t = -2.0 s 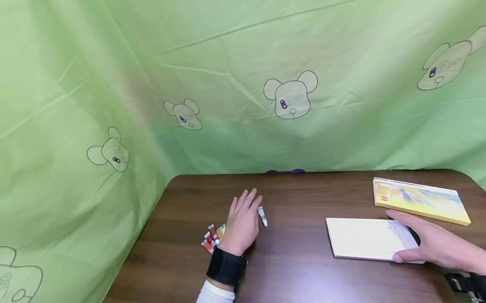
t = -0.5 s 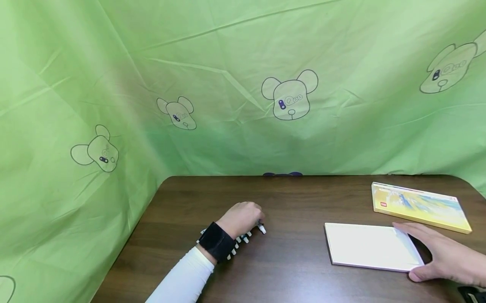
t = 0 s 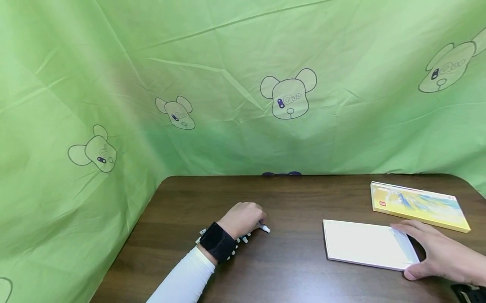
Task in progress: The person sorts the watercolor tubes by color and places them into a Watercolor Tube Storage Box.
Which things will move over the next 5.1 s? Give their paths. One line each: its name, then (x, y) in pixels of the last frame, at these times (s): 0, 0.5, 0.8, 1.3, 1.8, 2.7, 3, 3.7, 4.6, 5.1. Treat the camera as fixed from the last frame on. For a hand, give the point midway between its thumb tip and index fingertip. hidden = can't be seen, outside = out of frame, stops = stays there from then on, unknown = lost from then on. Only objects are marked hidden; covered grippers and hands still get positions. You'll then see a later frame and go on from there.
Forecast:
white paint storage tray: (370, 244) (370, 245) (370, 244) (370, 244) (355, 243) (342, 240) (334, 238) (320, 237) stops
white paint tube: (262, 226) (263, 226) (265, 226) (273, 229) (285, 230) (286, 226) (285, 224) (287, 226) (284, 230) hidden
left hand: (264, 227) (264, 227) (267, 227) (276, 231) (288, 234) (293, 231) stops
right hand: (408, 252) (408, 252) (409, 253) (408, 253) (391, 251) (375, 247) (366, 245) (351, 245) stops

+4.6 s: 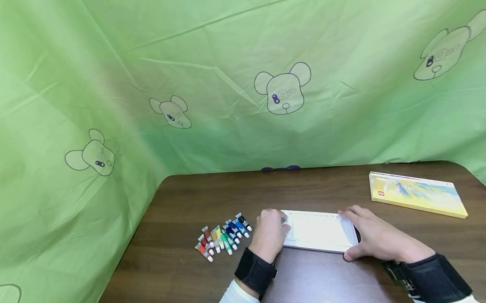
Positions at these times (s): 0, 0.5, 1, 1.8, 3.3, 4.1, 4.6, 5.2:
left hand: (293, 224) (294, 225) (293, 227) (289, 231) (282, 225) (248, 223) (250, 223) (253, 222)

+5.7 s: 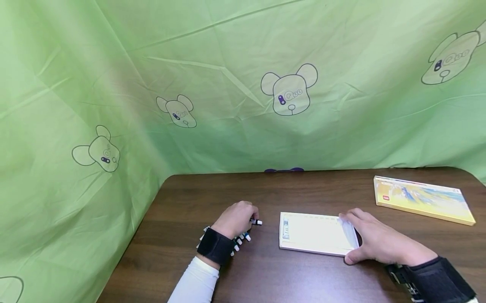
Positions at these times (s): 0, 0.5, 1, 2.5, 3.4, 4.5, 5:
black paint tube: (254, 221) (258, 221) (271, 223) hidden hidden (291, 226) (291, 227)
left hand: (256, 223) (260, 223) (274, 226) (298, 231) stops

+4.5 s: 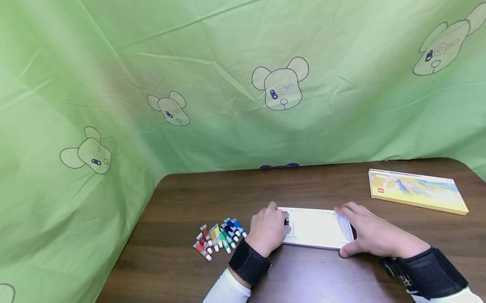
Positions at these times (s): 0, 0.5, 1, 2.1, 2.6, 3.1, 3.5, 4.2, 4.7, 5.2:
light blue paint tube: (238, 227) (238, 227) (238, 227) (238, 227) (238, 227) (240, 229) (240, 229) (243, 228) (247, 227) (249, 223)
left hand: (293, 225) (294, 226) (293, 224) (280, 212) (254, 204) (242, 223) (242, 227) (245, 227) (249, 226) (251, 224)
right hand: (343, 234) (343, 234) (342, 235) (351, 233) stops

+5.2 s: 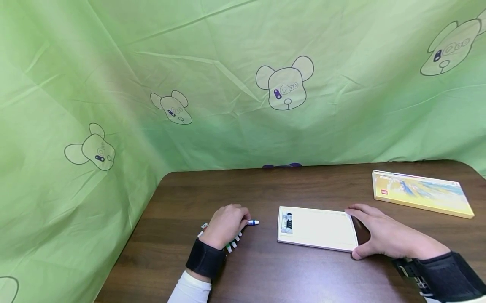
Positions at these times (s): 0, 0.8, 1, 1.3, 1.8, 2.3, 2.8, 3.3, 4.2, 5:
light blue paint tube: (251, 222) (253, 220) (253, 220) (255, 220) (255, 221) (256, 220) (270, 219) (280, 219) (296, 221) (296, 222)
left hand: (252, 223) (255, 224) (254, 224) (255, 226) (255, 226) (257, 229) (274, 223) (297, 228) stops

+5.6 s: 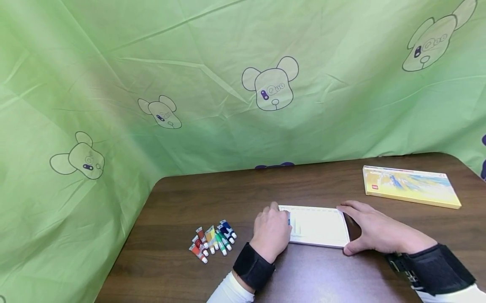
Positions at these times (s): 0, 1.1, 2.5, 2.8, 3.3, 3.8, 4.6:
dark blue paint tube: (228, 228) hidden (235, 224) (235, 221) (235, 221) (237, 218) (274, 223)
left hand: (292, 225) (259, 210) (238, 226) (237, 224) (236, 225) (238, 223) (278, 227)

